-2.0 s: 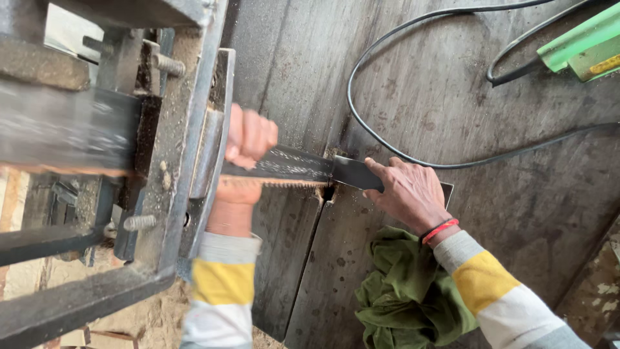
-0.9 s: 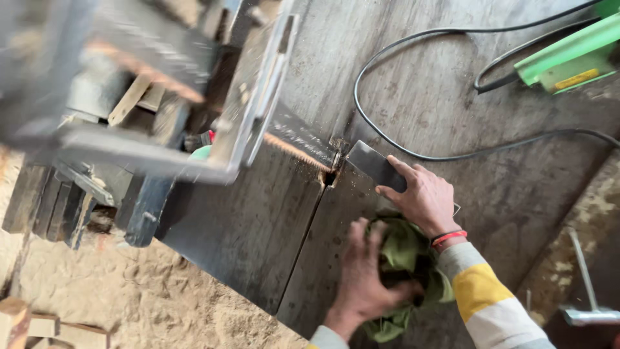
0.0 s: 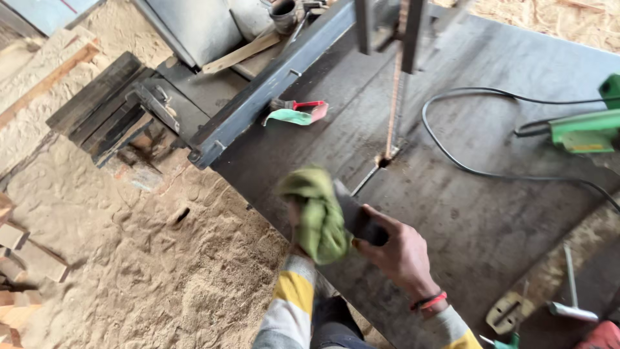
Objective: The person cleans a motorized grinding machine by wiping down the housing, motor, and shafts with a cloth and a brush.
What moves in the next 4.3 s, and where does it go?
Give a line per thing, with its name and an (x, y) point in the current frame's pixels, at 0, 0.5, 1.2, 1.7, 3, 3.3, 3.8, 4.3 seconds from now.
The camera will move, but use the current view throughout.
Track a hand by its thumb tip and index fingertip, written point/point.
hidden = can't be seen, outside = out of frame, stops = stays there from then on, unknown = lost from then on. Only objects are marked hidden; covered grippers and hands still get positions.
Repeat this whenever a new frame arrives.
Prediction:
green cloth: (315, 213) (277, 159) (264, 153) (266, 146) (283, 117) (221, 118) (226, 153) (101, 271)
flat rectangular metal plate: (360, 218) (292, 166) (324, 133) (321, 109) hidden (308, 134) (308, 134) hidden
red-handled paintbrush: (294, 105) (294, 105) (294, 105) (305, 95) (211, 113) (203, 115) (167, 137) (5, 223)
left hand: (321, 197)/(329, 192) (269, 145)/(276, 145) (281, 114)/(271, 114) (299, 95)/(296, 93) (205, 101)/(230, 99) (204, 116)/(220, 114) (175, 143)/(189, 140) (14, 256)/(35, 263)
right hand: (356, 245)/(367, 202) (282, 178)/(291, 150) (312, 144)/(334, 126) (307, 119)/(327, 106) (282, 88)/(276, 76) (203, 132)/(210, 123) (225, 115)/(228, 135) outside

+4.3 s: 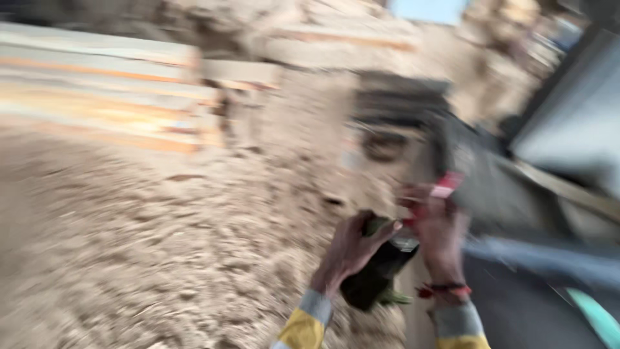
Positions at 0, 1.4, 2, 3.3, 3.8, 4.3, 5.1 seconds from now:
green cloth: (376, 269) outside outside outside outside outside outside
red-handled paintbrush: (426, 208) outside outside outside outside outside outside
left hand: (391, 225)/(375, 230) outside outside outside outside outside outside
right hand: (435, 189)/(414, 192) outside outside outside outside outside outside

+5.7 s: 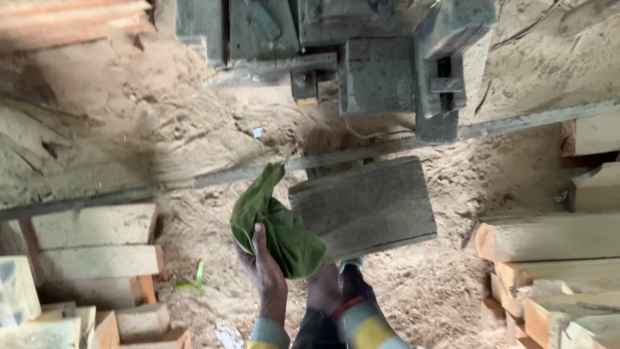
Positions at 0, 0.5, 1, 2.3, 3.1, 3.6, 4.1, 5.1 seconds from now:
green cloth: (276, 228) (298, 223) (307, 220) (464, 88) (362, 60) (359, 77) (334, 48) (337, 54)
red-handled paintbrush: hidden hidden hidden (577, 32) outside outside outside (396, 10)
left hand: (258, 230)/(247, 218) (282, 216)/(269, 203) (289, 210)/(276, 198) (446, 65)/(416, 58) (361, 30)/(345, 18) (350, 39)/(330, 30) (331, 46)/(301, 24) (324, 55)/(305, 20)
right hand: (409, 152)/(410, 149) (412, 155)/(413, 151) (421, 158)/(422, 154) (614, 16)/(592, 25) outside outside outside outside

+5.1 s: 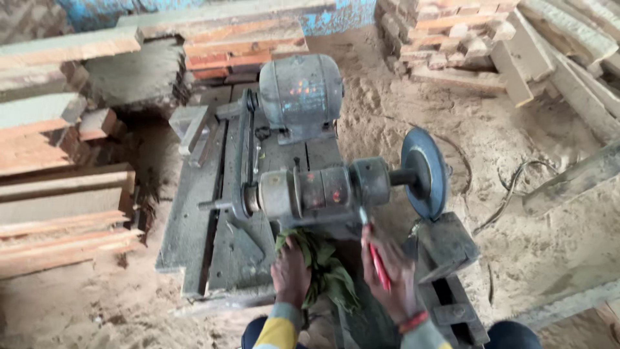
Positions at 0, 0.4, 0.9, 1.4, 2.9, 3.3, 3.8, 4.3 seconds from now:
green cloth: (322, 267) (321, 266) (322, 263) (320, 264) (319, 263) (318, 258) (310, 272) (283, 274)
red-handled paintbrush: (374, 252) (408, 135) (379, 144) (387, 206) (415, 189) (391, 232) (378, 249) (308, 141)
left hand: (308, 268)/(286, 238) (304, 268)/(285, 235) (307, 270)/(285, 235) (307, 270)/(284, 237) (303, 271)/(283, 240) (306, 268)/(285, 239) (297, 266)/(269, 249) (277, 269)/(252, 261)
right hand: (365, 227)/(362, 218) (405, 138)/(395, 140) (378, 146)/(377, 148) (386, 202)/(373, 193) (409, 185)/(409, 180) (387, 226)/(389, 224) (368, 237)/(370, 233) (300, 152)/(299, 156)

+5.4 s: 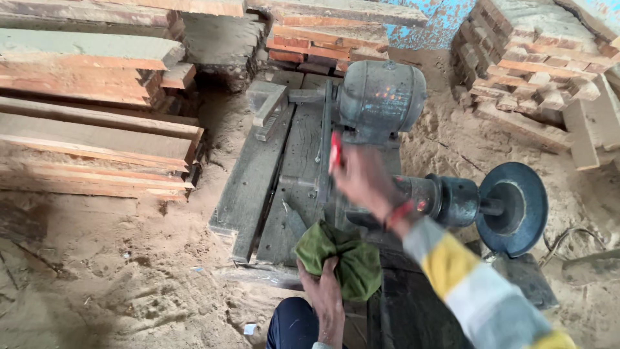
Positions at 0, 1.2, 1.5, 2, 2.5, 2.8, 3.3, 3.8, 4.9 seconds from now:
green cloth: (341, 260) (361, 297) (408, 308) (418, 310) (407, 307) stops
red-handled paintbrush: (335, 155) (381, 254) (408, 140) (390, 146) (389, 193) (421, 151) (434, 240) (425, 195) (536, 210)
left hand: (333, 258)/(302, 251) (438, 327)/(426, 301) (447, 336)/(422, 302) (434, 331)/(408, 289) (363, 255)/(352, 232) (366, 170)/(364, 159) (391, 168)/(388, 167) (392, 168)/(390, 163) (422, 216)/(404, 187)
right hand: (333, 165)/(340, 169) (375, 241)/(378, 235) (399, 151)/(401, 148) (384, 146)/(388, 144) (393, 190)/(383, 186) (408, 154)/(412, 158) (430, 225)/(425, 221) (429, 198)/(427, 190) (521, 206)/(531, 204)

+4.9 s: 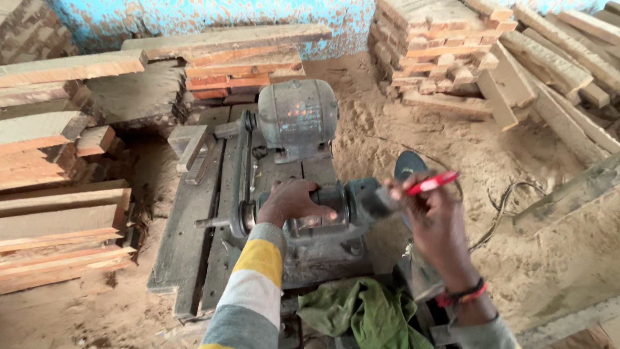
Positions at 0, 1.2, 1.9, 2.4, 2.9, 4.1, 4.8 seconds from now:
red-handled paintbrush: (407, 192) (352, 192) (356, 210) (346, 202) (305, 135) (314, 180) (301, 170)
grinder shaft with pulley drum and wheel: (325, 206) (328, 202) (327, 197) (316, 205) (319, 203) (307, 203) (303, 207)
left hand: (333, 219)/(317, 194) (327, 224)/(316, 180) (333, 224)/(321, 185) (312, 240)/(294, 178) (305, 242)/(289, 180) (306, 242)/(292, 180) (303, 246)/(274, 176)
right hand: (395, 192)/(401, 187) (343, 199)/(344, 203) (349, 214)/(350, 216) (333, 201)/(334, 201) (294, 141)/(303, 143) (308, 182)/(309, 183) (294, 167)/(294, 165)

